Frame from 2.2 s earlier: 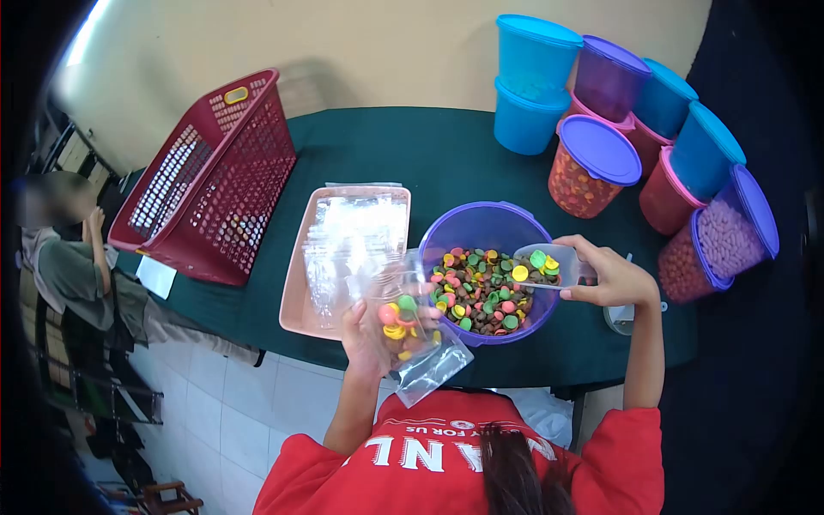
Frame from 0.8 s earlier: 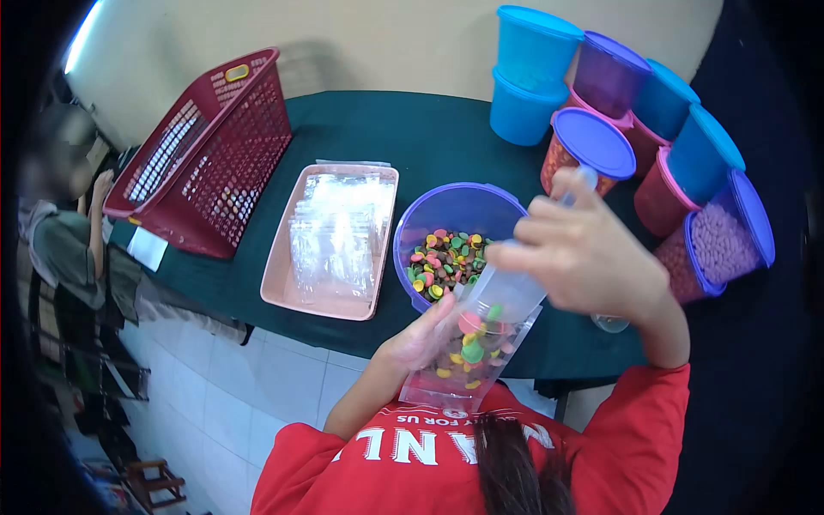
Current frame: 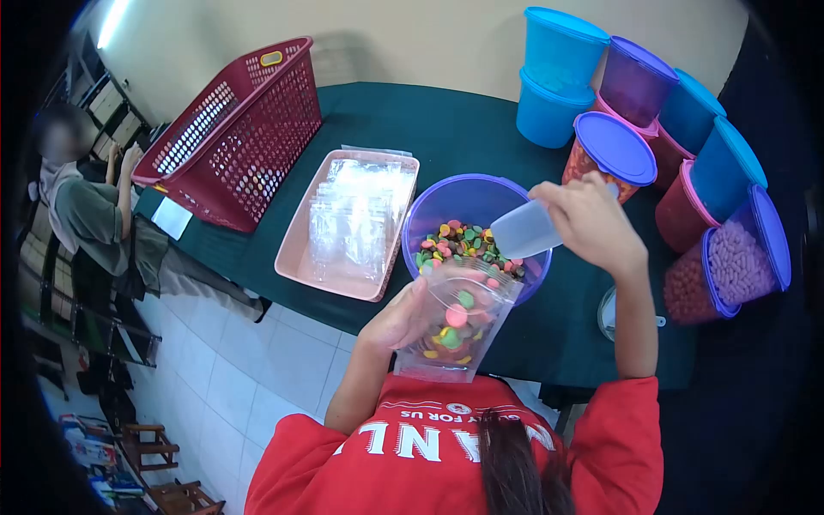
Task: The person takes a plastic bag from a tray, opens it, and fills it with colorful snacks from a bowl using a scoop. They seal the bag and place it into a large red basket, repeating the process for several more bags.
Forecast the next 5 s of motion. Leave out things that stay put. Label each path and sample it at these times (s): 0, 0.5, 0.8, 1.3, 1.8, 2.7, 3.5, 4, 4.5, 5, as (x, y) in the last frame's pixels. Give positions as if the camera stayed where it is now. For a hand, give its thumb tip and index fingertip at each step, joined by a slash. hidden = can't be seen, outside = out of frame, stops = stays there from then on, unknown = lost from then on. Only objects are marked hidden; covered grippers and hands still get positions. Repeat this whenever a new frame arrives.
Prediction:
translucent plastic scoop: (530, 228) (453, 236) stops
clear plastic zip bag: (456, 322) (379, 288) (340, 281) (326, 287) (317, 304) (275, 398) (247, 378) (215, 266) (219, 241) (213, 231)
left hand: (417, 275)/(479, 272) (354, 246)/(387, 243) (338, 248)/(346, 252) (332, 265)/(336, 262) (308, 270)/(323, 272) (282, 376)/(286, 374) (247, 339)/(258, 342) (216, 243)/(222, 242) (223, 226)/(227, 223) (220, 212)/(222, 212)
right hand: (551, 203)/(544, 200) (410, 263)/(409, 243) (361, 267)/(362, 258) (348, 268)/(350, 265) (349, 290)/(344, 281) (292, 385)/(294, 378) (253, 366)/(254, 362) (227, 246)/(230, 247) (229, 226)/(232, 227) (221, 213)/(222, 217)

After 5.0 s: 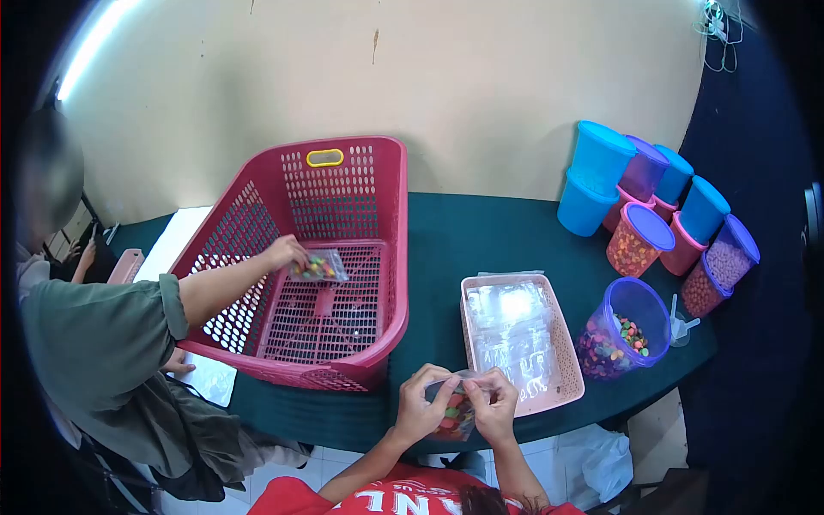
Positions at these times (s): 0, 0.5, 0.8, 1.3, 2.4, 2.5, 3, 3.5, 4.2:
clear plastic zip bag: (455, 408) (502, 421) (501, 403) (476, 266) hidden hidden hidden hidden hidden
clear plastic zip bag: hidden hidden hidden hidden hidden (518, 351) (617, 378) (673, 447) (710, 317)
left hand: (453, 382)/(450, 381) (477, 391)/(475, 389) (481, 391)/(486, 386) (402, 416)/(392, 399) (517, 389)/(529, 362) (508, 388)/(519, 355) (599, 406)/(600, 403) (670, 443)/(671, 427) (713, 359)/(714, 352)
right hand: (466, 383)/(467, 387) (527, 381)/(534, 382) (539, 382)/(537, 380) (556, 253)/(541, 242) (555, 431)/(554, 421) (561, 439)/(561, 429) (621, 437)/(619, 421) (679, 430)/(678, 438) (715, 351)/(718, 351)

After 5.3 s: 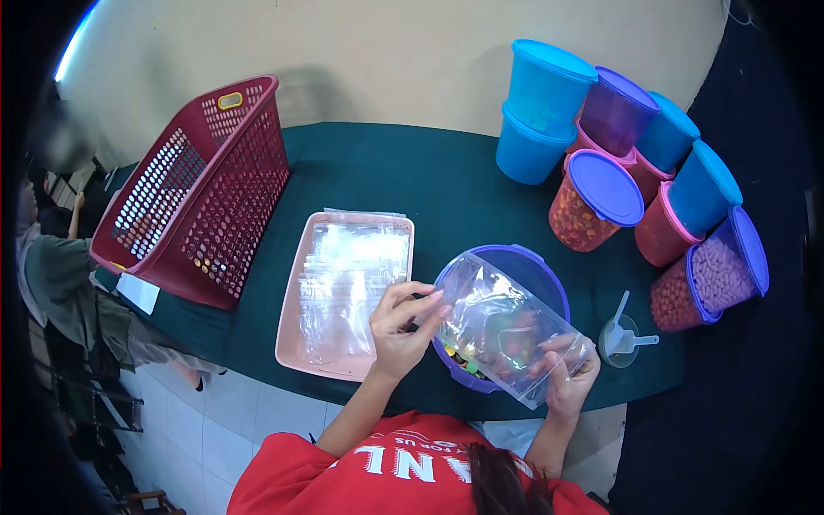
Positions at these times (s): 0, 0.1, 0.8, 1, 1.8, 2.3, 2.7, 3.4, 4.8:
translucent plastic scoop: (474, 308) (474, 308) (474, 308) (474, 308) (474, 308) (470, 312) (469, 293) (469, 317) (502, 316)
clear plastic zip bag: (509, 330) (513, 332) (500, 362) (484, 427) (485, 417) (403, 363) (409, 379) (460, 390) (468, 378)
left hand: (445, 311)/(439, 296) (448, 310)/(439, 309) (461, 400)/(420, 381) (567, 459)/(585, 394) (493, 432)/(497, 390) (427, 393)/(402, 320) (425, 411)/(414, 342) (479, 418)/(459, 352) (489, 412)/(479, 334)
right hand: (550, 353)/(556, 347) (559, 351)/(560, 349) (554, 366)/(545, 365) (545, 411)/(543, 408) (512, 400)/(531, 396) (458, 316)/(482, 299) (485, 303)/(469, 289) (469, 311)/(458, 309) (491, 302)/(487, 312)

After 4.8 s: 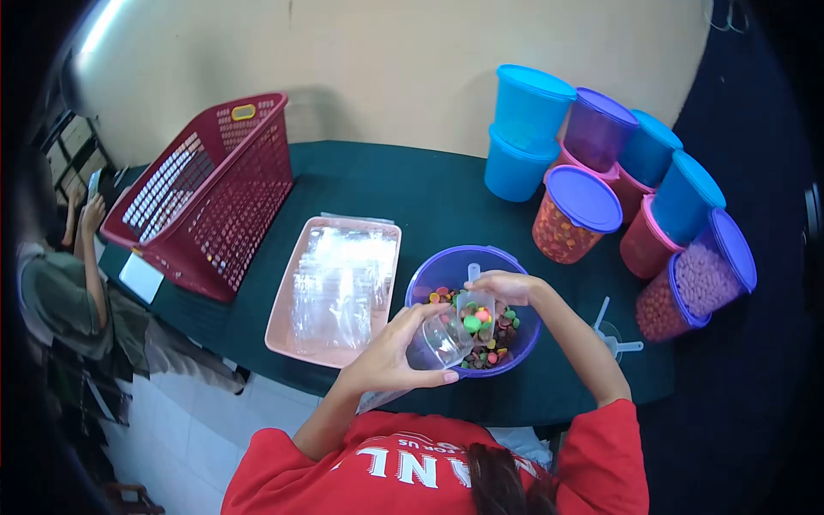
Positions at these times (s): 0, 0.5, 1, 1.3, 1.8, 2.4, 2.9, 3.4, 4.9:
translucent plastic scoop: (475, 309) (480, 285) (492, 284) (516, 257) (478, 309) (483, 312) (486, 314) (491, 321) (461, 312)
clear plastic zip bag: (431, 348) (443, 354) (460, 343) (462, 324) (433, 308) (442, 336) (418, 370) (393, 357) (421, 385)
left hand: (450, 381)/(444, 309) (484, 365)/(437, 309) (499, 349)/(456, 298) (494, 338)/(458, 278) (450, 308)/(402, 251) (385, 322)/(442, 295) (339, 357)/(424, 324) (335, 325)/(413, 321) (365, 355)/(423, 338)
right hand: (463, 293)/(462, 306) (477, 249)/(470, 257) (490, 259)/(503, 251) (522, 234)/(535, 223) (498, 274)/(513, 260) (472, 309)/(454, 308) (453, 273)/(465, 278) (472, 308)/(450, 266) (475, 311)/(490, 310)

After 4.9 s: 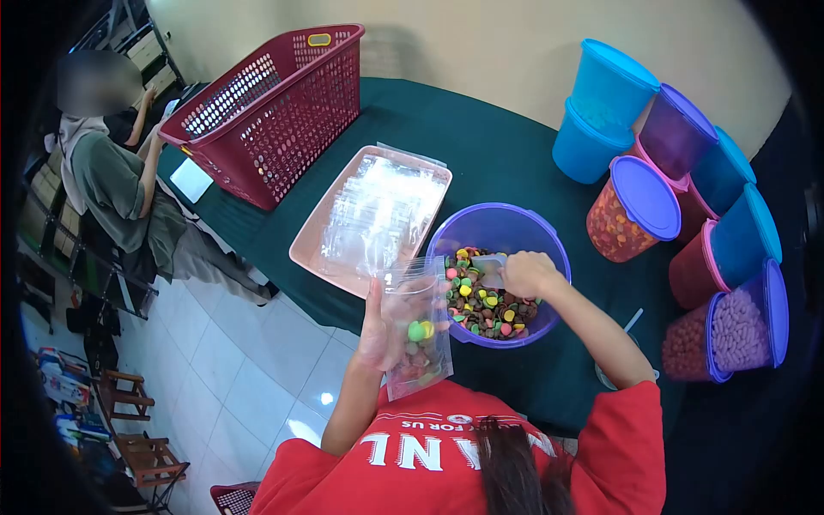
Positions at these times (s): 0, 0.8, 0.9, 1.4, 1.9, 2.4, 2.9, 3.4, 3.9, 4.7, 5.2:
translucent plastic scoop: (487, 270) (487, 296) (490, 293) (517, 246) (521, 248) (527, 235) (542, 256) (516, 270) stops
clear plastic zip bag: (416, 327) (409, 318) (407, 317) (430, 318) (482, 330) (482, 308) (476, 320) (473, 303) (429, 333) (266, 374) (227, 359)
left hand: (367, 278)/(435, 280) (385, 247)/(446, 278) (389, 243)/(447, 279) (427, 234)/(480, 287) (474, 243)/(526, 270) (478, 231)/(525, 257) (477, 244)/(516, 270) (465, 267)/(482, 265) (404, 320)/(411, 313) (231, 373)/(234, 368) (186, 349)/(187, 350)
right hand: (501, 273)/(518, 278) (502, 288)/(503, 292) (508, 283)/(506, 286) (542, 233)/(550, 240) (538, 230)/(544, 220) (553, 208)/(557, 211) (573, 244)/(582, 242) (534, 268)/(509, 252) (456, 314)/(443, 311) (236, 368)/(237, 360) (202, 339)/(206, 334)

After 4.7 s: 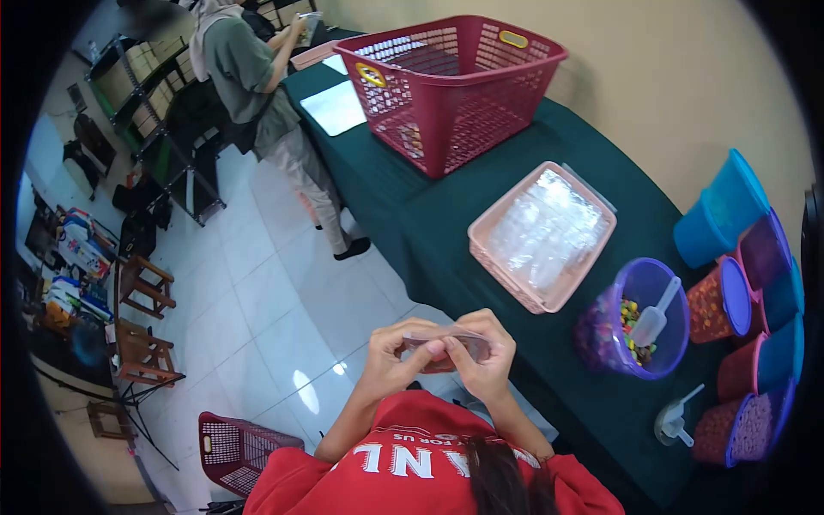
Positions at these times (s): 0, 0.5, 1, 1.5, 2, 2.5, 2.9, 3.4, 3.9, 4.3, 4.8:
clear plastic zip bag: (440, 349) (384, 315) (401, 223) (401, 54) (445, 68) stops
clear plastic zip bag: hidden hidden hidden hidden hidden hidden hidden (560, 189) (546, 196) (515, 188) (526, 197)
left hand: (437, 343)/(441, 338) (357, 294)/(356, 296) (372, 186)/(377, 187) (341, 51)/(349, 48) (381, 46)/(416, 38) (407, 82)/(418, 95) (422, 103)/(429, 113) (489, 166)/(503, 173) (520, 199)/(528, 208) (499, 214)/(491, 211) (506, 212)/(517, 197)
right hand: (446, 338)/(451, 330) (394, 291)/(407, 288) (427, 188)/(434, 185) (502, 188)/(508, 184) (496, 238)/(501, 242) (524, 245)/(532, 242) (522, 245)/(528, 231) (571, 208)/(568, 195) (535, 232)/(535, 196) (494, 208)/(512, 204) (532, 240)/(545, 229)

